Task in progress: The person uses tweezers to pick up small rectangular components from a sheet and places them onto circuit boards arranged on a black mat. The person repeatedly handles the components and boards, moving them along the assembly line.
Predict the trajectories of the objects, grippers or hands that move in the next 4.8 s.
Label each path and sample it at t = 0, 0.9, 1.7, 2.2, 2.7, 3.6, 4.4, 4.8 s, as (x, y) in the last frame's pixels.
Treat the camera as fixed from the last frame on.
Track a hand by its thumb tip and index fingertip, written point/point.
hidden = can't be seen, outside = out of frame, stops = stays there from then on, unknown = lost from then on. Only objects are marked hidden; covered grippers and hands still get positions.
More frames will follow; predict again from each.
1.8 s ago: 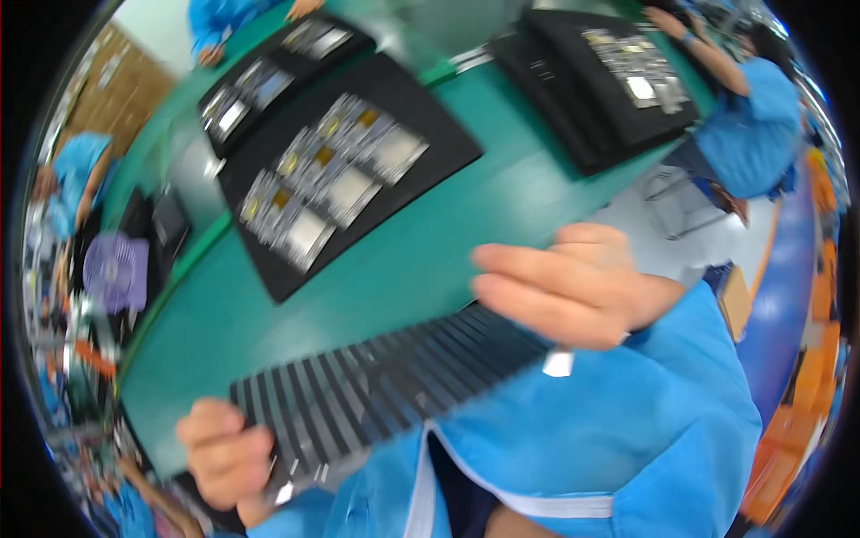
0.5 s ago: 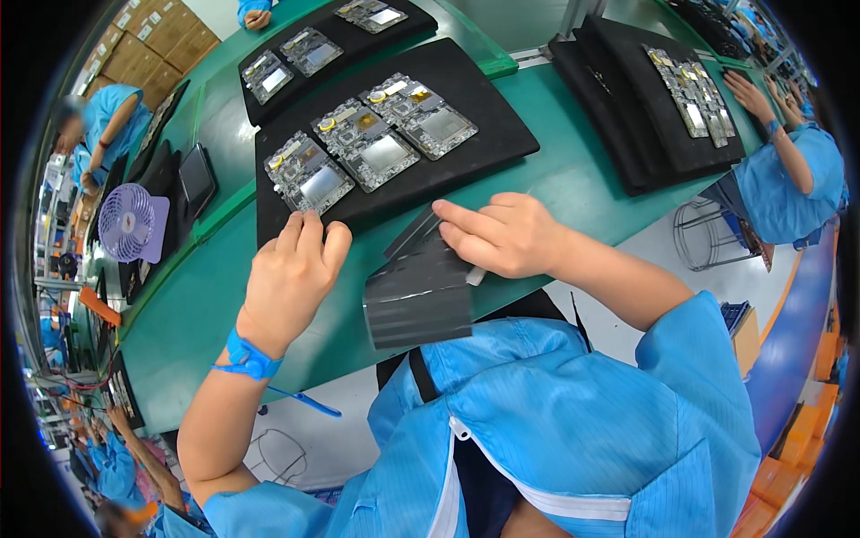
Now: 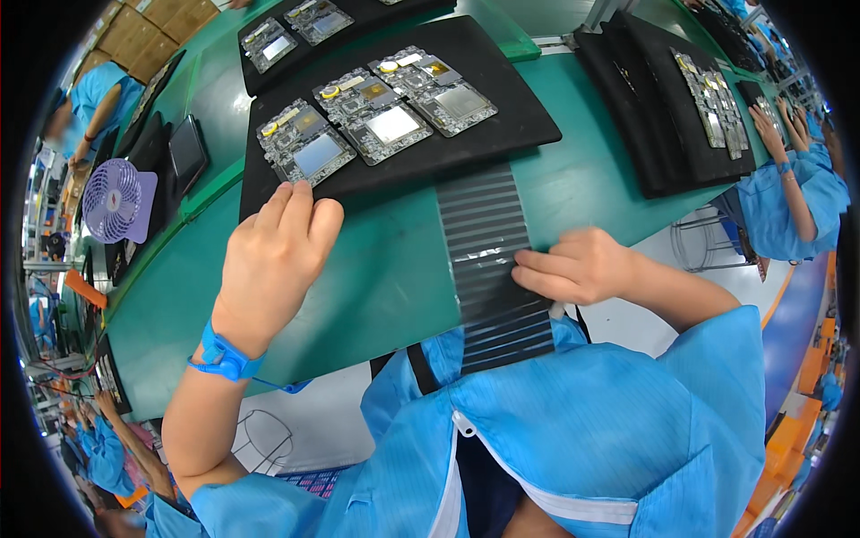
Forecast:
clear sheet of black adhesive strips: (490, 262) (414, 229) (416, 240) (426, 235) (440, 232) (455, 246) stops
metal tweezers: (558, 308) (521, 241) (498, 264) (620, 179) (611, 176) (546, 211) stops
black foam mat with three circuit boards: (383, 118) (388, 132) (382, 169) stops
left hand: (305, 222)/(312, 216) (310, 236)/(315, 235) (391, 310)/(411, 270) (399, 294)/(419, 256) (450, 295)/(466, 262) (473, 314)/(474, 268) (472, 314)/(468, 276) (467, 317)/(470, 276)
right hand: (547, 312)/(534, 274) (491, 259)/(483, 238) (485, 250)/(472, 220) (674, 122)/(626, 169) (610, 170)/(592, 170) (526, 214)/(544, 207) (525, 216)/(545, 207) (531, 218)/(550, 206)

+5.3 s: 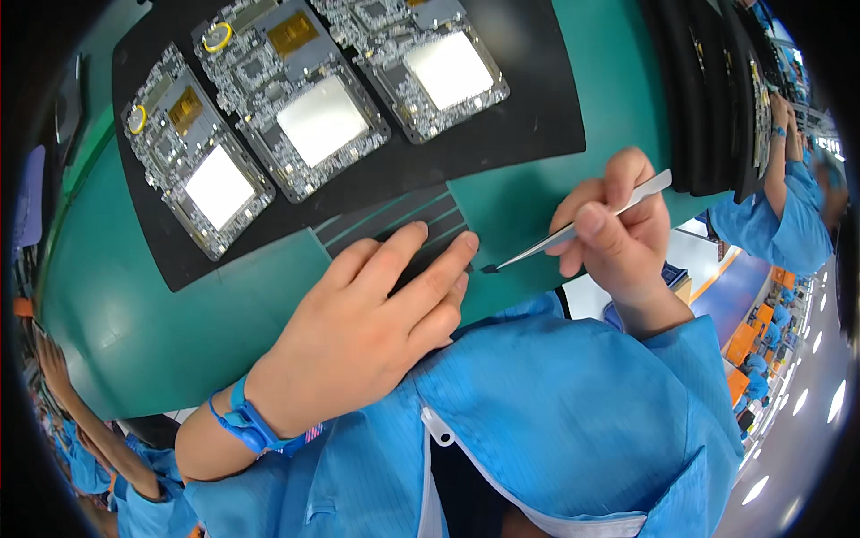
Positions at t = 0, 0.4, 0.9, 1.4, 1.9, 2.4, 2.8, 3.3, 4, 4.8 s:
metal tweezers: (582, 225) outside (510, 15) (513, 15) (544, 35) (549, 37) (570, 60) (514, 106) (571, 236) (567, 241)
small black adhesive pad: (489, 269) (406, 39) (405, 63) (404, 62) (402, 47) (403, 54) stops
left hand: (433, 342)/(448, 281) (408, 185)/(410, 96) (402, 174)/(403, 102) (398, 170)/(401, 101) (412, 163)/(402, 115) (404, 166)/(410, 105) (392, 164)/(408, 113) (401, 177)/(413, 125) (418, 309)/(447, 278) (422, 306)/(437, 279)
right hand: (589, 206)/(609, 189) outside outside/(523, 0) outside (506, 18)/(550, 18) (525, 22)/(566, 20) (529, 53)/(563, 30) (459, 96)/(506, 75) (548, 236)/(574, 223) (561, 235)/(587, 215)

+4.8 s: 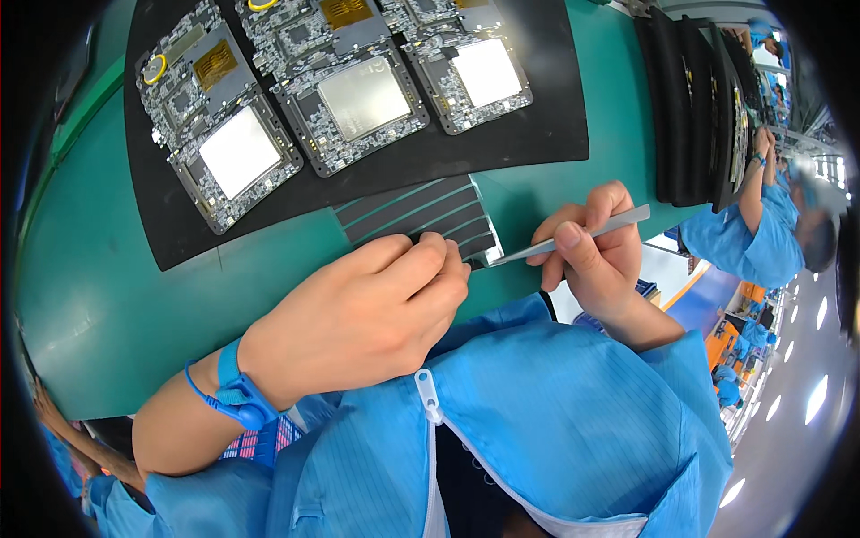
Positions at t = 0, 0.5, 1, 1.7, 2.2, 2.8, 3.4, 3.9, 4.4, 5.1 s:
metal tweezers: (571, 237) (510, 59) (439, 35) (443, 34) (444, 36) (445, 43) (436, 100) (469, 91) (573, 242) (572, 244)
small black adhesive pad: (478, 262) (379, 111) (323, 93) (327, 91) (326, 93) (321, 85) (334, 81) stops
left hand: (429, 296)/(447, 270) (328, 207)/(332, 145) (327, 193)/(328, 135) (326, 190)/(328, 136) (325, 193)/(327, 139) (323, 186)/(323, 150) (334, 191)/(326, 141) (336, 211)/(334, 168) (426, 322)/(452, 274) (429, 319)/(455, 274)
right hand: (567, 231)/(589, 215) (525, 24)/(534, 43) (435, 4)/(465, 12) (435, 7)/(468, 16) (433, 10)/(463, 15) (426, 27)/(463, 25) (383, 89)/(432, 106) (430, 95)/(473, 90) (558, 233)/(586, 224) (562, 236)/(591, 223)

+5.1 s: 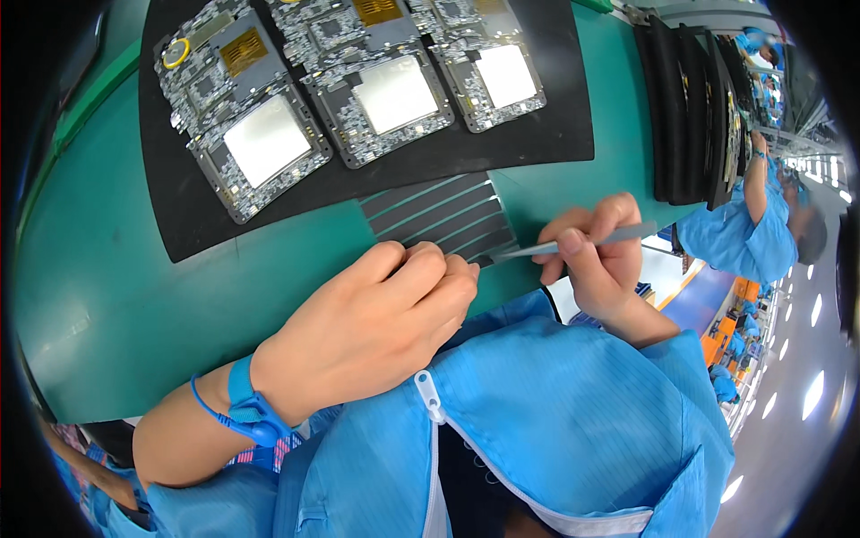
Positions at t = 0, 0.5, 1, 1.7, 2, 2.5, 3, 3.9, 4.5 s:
metal tweezers: (575, 243) (359, 53) (306, 58) (304, 56) (309, 90) (304, 125) (678, 102) hidden hidden
black foam mat with three circuit boards: (372, 67) (372, 67) (372, 67) (372, 67) (372, 67) (372, 67) (372, 67) (744, 165) (731, 140)
small black adhesive pad: (482, 261) (242, 155) (221, 151) (225, 146) (226, 145) (228, 145) hidden hidden hidden
left hand: (437, 319)/(463, 274) (230, 234)/(222, 192) (236, 226)/(223, 192) (234, 225)/(223, 202) (249, 224)/(227, 209) (237, 228)/(222, 207) (114, 190)/(114, 152) (776, 191)/(776, 182) unknown
right hand: (565, 236)/(592, 224) (349, 24)/(392, 19) (285, 33)/(329, 24) (283, 43)/(321, 31) (274, 91)/(310, 67) (264, 148)/(296, 125) (666, 76)/(631, 54) (767, 200)/(767, 194) (775, 153)/(767, 139)

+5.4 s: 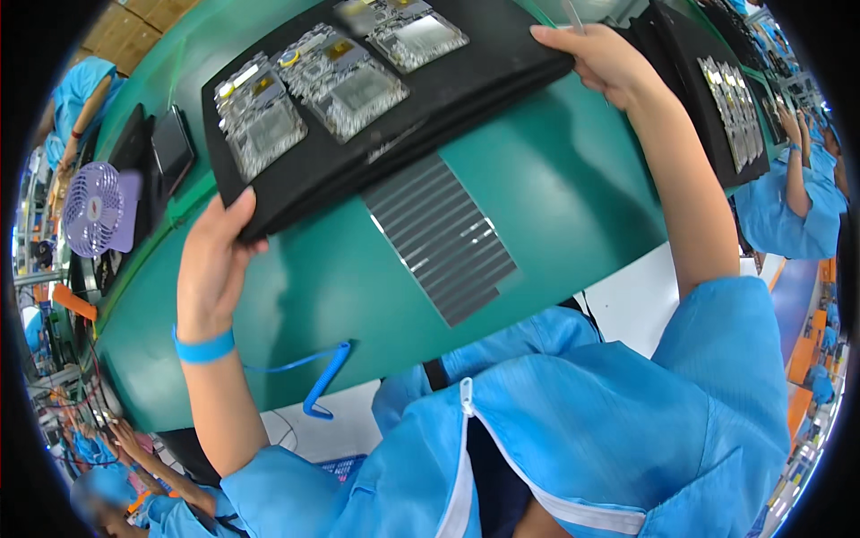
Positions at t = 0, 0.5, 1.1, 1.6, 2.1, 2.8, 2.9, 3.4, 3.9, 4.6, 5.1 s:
metal tweezers: (574, 16) (609, 123) (574, 248) (557, 259) (559, 262) (582, 130) (556, 83) (511, 64) (511, 63) (531, 77) (523, 114)
stack of black foam mats with circuit boards: (370, 101) (393, 165) stops
small black adhesive pad: hidden hidden (496, 295) (496, 295) (496, 295) (519, 161) (481, 115) (447, 113) stops
left hand: (246, 187)/(260, 185) (298, 278)/(296, 274) (483, 341)/(491, 315) (477, 333)/(484, 311) (480, 330)/(486, 310) (473, 280)/(479, 243) (460, 219)/(465, 170) (457, 195)/(462, 147) stops
right hand: (537, 34)/(561, 54) (572, 131)/(583, 117) (583, 219)/(566, 251) (526, 263)/(542, 259) (530, 266)/(549, 263) (587, 102)/(582, 118) (551, 57)/(548, 74) (486, 45)/(500, 61) (485, 48)/(501, 62) (494, 67)/(515, 71) (470, 112)/(497, 101)

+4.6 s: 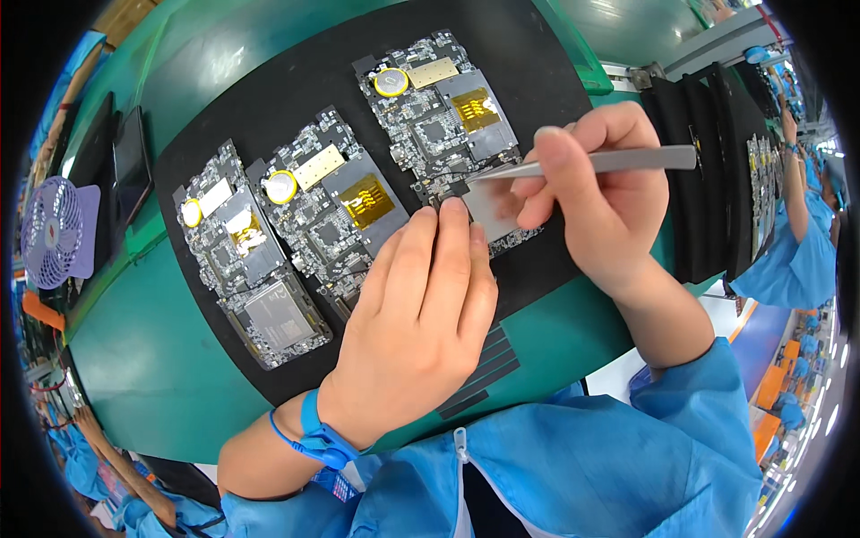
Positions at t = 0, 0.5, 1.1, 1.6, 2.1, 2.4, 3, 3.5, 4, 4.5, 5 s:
metal tweezers: (585, 163) (563, 215) (582, 343) (549, 370) (551, 371) (573, 328) (464, 221) (463, 221) (473, 226) (469, 264) (552, 356)
small black adhesive pad: hidden hidden (479, 389) (479, 389) (478, 392) (487, 358) (377, 278) stops
left hand: (458, 285)/(467, 239) (463, 288)/(470, 239) (456, 414)/(464, 400) (443, 417)/(445, 408) (444, 417)/(448, 406) (436, 417)/(444, 410) (384, 334)/(383, 318) (385, 335)/(382, 319) (386, 332)/(379, 319) (403, 347)/(388, 322) (433, 432)/(448, 415)
right hand: (539, 140)/(561, 143) (491, 199)/(531, 186) (561, 338)/(583, 327) (513, 377)/(541, 363) (522, 375)/(548, 360) (573, 303)/(590, 291) (429, 196)/(468, 200) (427, 200)/(467, 202) (423, 214)/(465, 201) (414, 264)/(458, 239) (531, 339)/(561, 325)

